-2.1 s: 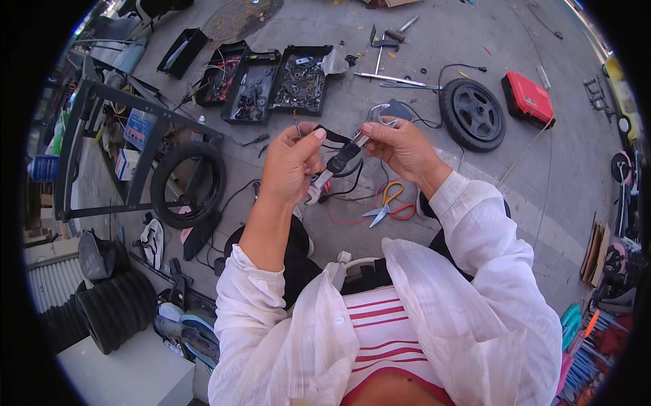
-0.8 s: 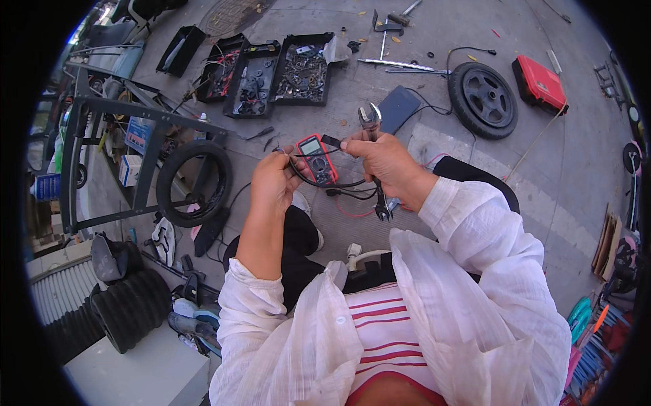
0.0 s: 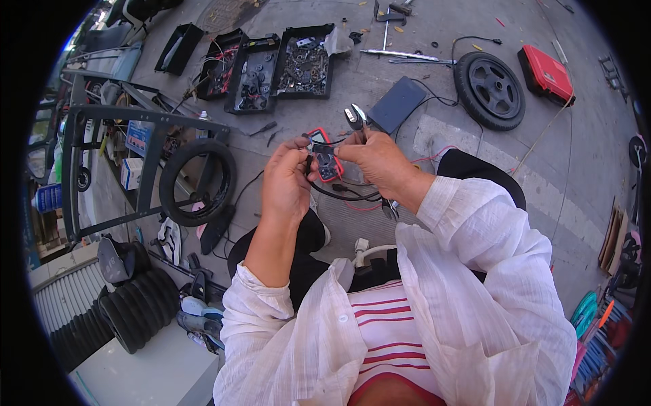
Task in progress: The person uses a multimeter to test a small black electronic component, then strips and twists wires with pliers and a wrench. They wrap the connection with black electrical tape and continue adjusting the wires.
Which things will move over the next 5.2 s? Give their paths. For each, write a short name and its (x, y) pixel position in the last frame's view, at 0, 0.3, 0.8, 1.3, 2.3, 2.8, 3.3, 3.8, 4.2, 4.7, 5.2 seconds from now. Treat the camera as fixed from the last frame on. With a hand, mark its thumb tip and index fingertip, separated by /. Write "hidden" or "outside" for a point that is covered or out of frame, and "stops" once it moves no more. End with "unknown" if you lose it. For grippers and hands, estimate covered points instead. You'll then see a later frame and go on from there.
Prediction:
open-end wrench with taped handle: (373, 165) (370, 165) (374, 164) (376, 164) (390, 152) (351, 138) (351, 150) (348, 137) (377, 134) (399, 111) (401, 109)
black multimeter test lead: (308, 164) (308, 165) (310, 164) (311, 161) (331, 164) (334, 189) (328, 188) (322, 191) (321, 189) (340, 171) (360, 147)
strip of black electrical tape: (322, 148) (321, 148) (324, 146) (324, 149) (356, 157) (347, 176) (334, 180) (327, 171) (344, 158) (388, 137) (390, 124)
left hand: (302, 151)/(306, 140) (306, 153)/(310, 139) (307, 150)/(309, 142) (315, 146)/(315, 144) (344, 179)/(336, 174) (346, 205)/(338, 199) (329, 195)/(325, 195) (324, 190)/(319, 191) (324, 199)/(316, 194) (378, 155)/(372, 153) (379, 140)/(375, 139)
right hand: (339, 152)/(347, 152) (335, 152)/(343, 152) (338, 151)/(347, 149) (337, 154)/(343, 154) (364, 138)/(356, 139) (335, 148)/(327, 136) (355, 175)/(340, 171) (353, 147)/(329, 118) (372, 133)/(355, 129) (402, 116)/(394, 110) (399, 110)/(397, 101)

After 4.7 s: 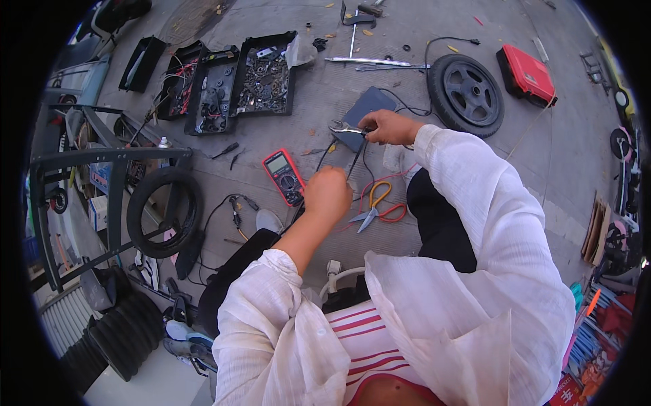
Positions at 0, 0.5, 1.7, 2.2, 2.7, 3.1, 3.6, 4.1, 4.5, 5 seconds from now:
scissors with red and yellow handles: (375, 211) (375, 211) (378, 218) (383, 221) (415, 153) (384, 135) (387, 149) (373, 210) stops
black multimeter test lead: (303, 205) (326, 169) (322, 180) (319, 180) (323, 179) (322, 179) (319, 182) (296, 182) (270, 220) (266, 199)
strip of black electrical tape: (354, 162) (358, 142) (355, 148) (353, 149) (356, 146) (353, 151) (348, 154) (281, 161) (265, 194) (273, 182)
left hand: (343, 186)/(337, 183) (346, 160)/(342, 159) (343, 167)/(342, 167) (341, 166)/(339, 165) (347, 164)/(342, 165) (345, 167)/(344, 166) (343, 166)/(340, 165) (286, 175)/(278, 182) (266, 207)/(265, 211) (267, 183)/(269, 189)
right hand: (369, 138)/(361, 129) (367, 126)/(365, 116) (379, 224)/(378, 219) (384, 226)/(389, 217) (407, 159)/(430, 168) (378, 132)/(404, 147) (379, 150)/(401, 161) (318, 181)/(309, 153) (281, 225)/(279, 204) (282, 191)/(285, 184)

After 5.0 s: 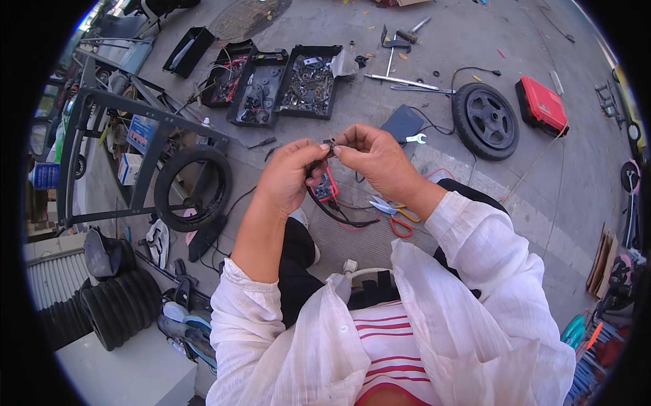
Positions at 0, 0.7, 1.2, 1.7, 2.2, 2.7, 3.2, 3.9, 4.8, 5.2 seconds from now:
black multimeter test lead: (319, 158) (336, 147) (335, 158) (335, 157) (336, 149) (334, 158) (337, 147) (345, 141) stops
strip of black electrical tape: (329, 145) (350, 157) (354, 175) (353, 168) (349, 159) (332, 137) (342, 142) (347, 135) (345, 141) (346, 143)
left hand: (323, 145)/(323, 152) (334, 146)/(333, 140) (338, 164)/(337, 161) (336, 165)/(336, 149) (337, 151)/(332, 142) (332, 142)/(332, 149) (341, 149)/(333, 134) (345, 143)/(335, 152) (340, 148)/(338, 141) (343, 149)/(341, 143)
right hand: (337, 152)/(337, 149) (347, 143)/(348, 147) (348, 157)/(346, 155) (350, 151)/(347, 152) (351, 144)/(346, 146) (345, 150)/(345, 150) (351, 143)/(353, 145) (352, 140)/(353, 141) (350, 144)/(354, 145) (350, 145)/(353, 145)

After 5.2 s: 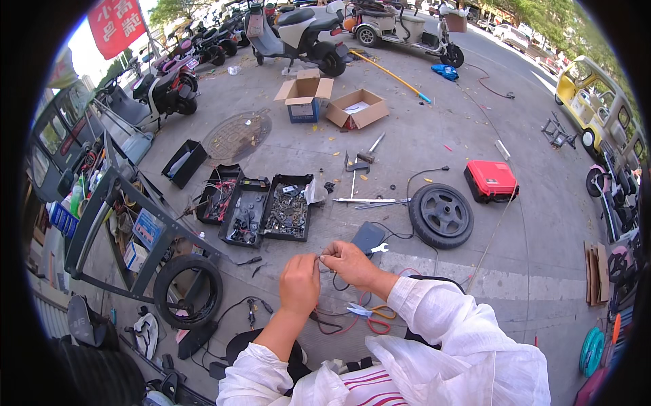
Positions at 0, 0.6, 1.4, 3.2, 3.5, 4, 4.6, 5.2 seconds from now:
strip of black electrical tape: (318, 258) (319, 272) (323, 273) (312, 265) (312, 266) (323, 274) (306, 257) (316, 273)
left hand: (316, 262)/(314, 258) (318, 272)/(320, 272) (314, 274)/(316, 263) (305, 267)/(308, 270) (305, 268)/(308, 269) (314, 272)/(312, 270) (306, 261)/(305, 266) (307, 264)/(309, 266)
right hand: (321, 259)/(324, 259) (322, 272)/(325, 267) (325, 264)/(324, 265) (321, 265)/(323, 272) (319, 270)/(319, 275) (324, 263)/(322, 266) (316, 265)/(314, 265) (315, 266)/(316, 265)

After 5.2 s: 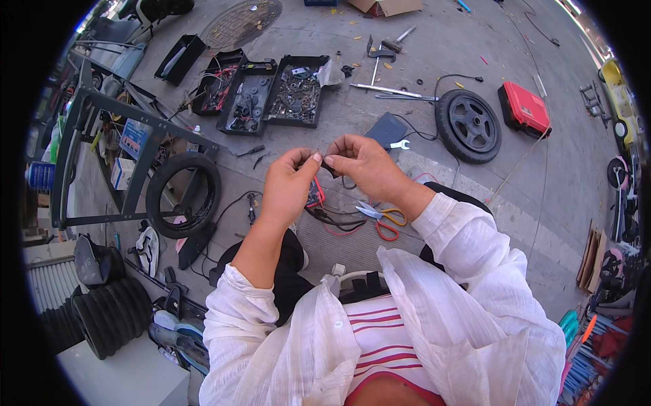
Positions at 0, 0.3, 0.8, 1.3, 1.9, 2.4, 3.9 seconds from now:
strip of black electrical tape: (329, 168) (331, 171) (326, 160) (333, 157) (317, 150) (323, 160) (329, 155)
left hand: (318, 156)/(321, 158) (318, 161)/(324, 164) (317, 158)/(320, 158) (330, 168)/(328, 166) (321, 157)/(315, 159) (318, 159)/(319, 158) (331, 164)/(331, 167)
right hand: (329, 160)/(329, 158) (331, 154)/(334, 152) (332, 169)/(332, 169) (340, 155)/(333, 156) (330, 163)/(330, 161) (328, 161)/(329, 159) (338, 150)/(334, 150)

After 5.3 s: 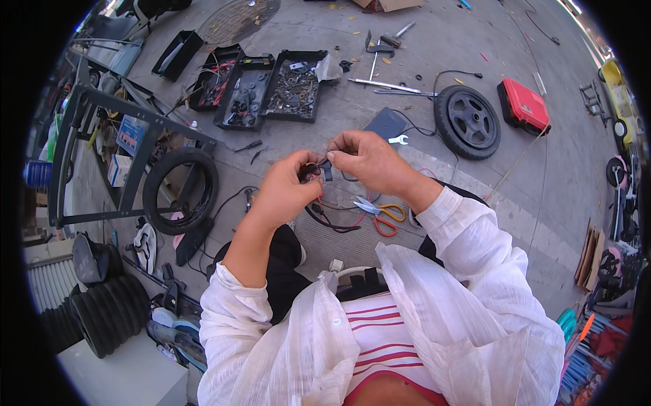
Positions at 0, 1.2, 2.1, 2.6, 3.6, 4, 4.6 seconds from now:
black multimeter test lead: (319, 164) (316, 156) (319, 161) (321, 160) (323, 150) stops
strip of black electrical tape: (327, 170) (320, 150) (322, 161) (324, 160) (327, 149) stops
left hand: (325, 177)/(324, 167) (319, 160)/(311, 143) (316, 161)/(321, 162) (318, 162)/(324, 162) (320, 158)/(314, 148) (319, 156)/(314, 146) (319, 155)/(320, 157)
right hand: (331, 155)/(332, 156) (330, 151)/(332, 153) (327, 155)/(328, 148) (330, 164)/(326, 152) (336, 149)/(335, 131) stops

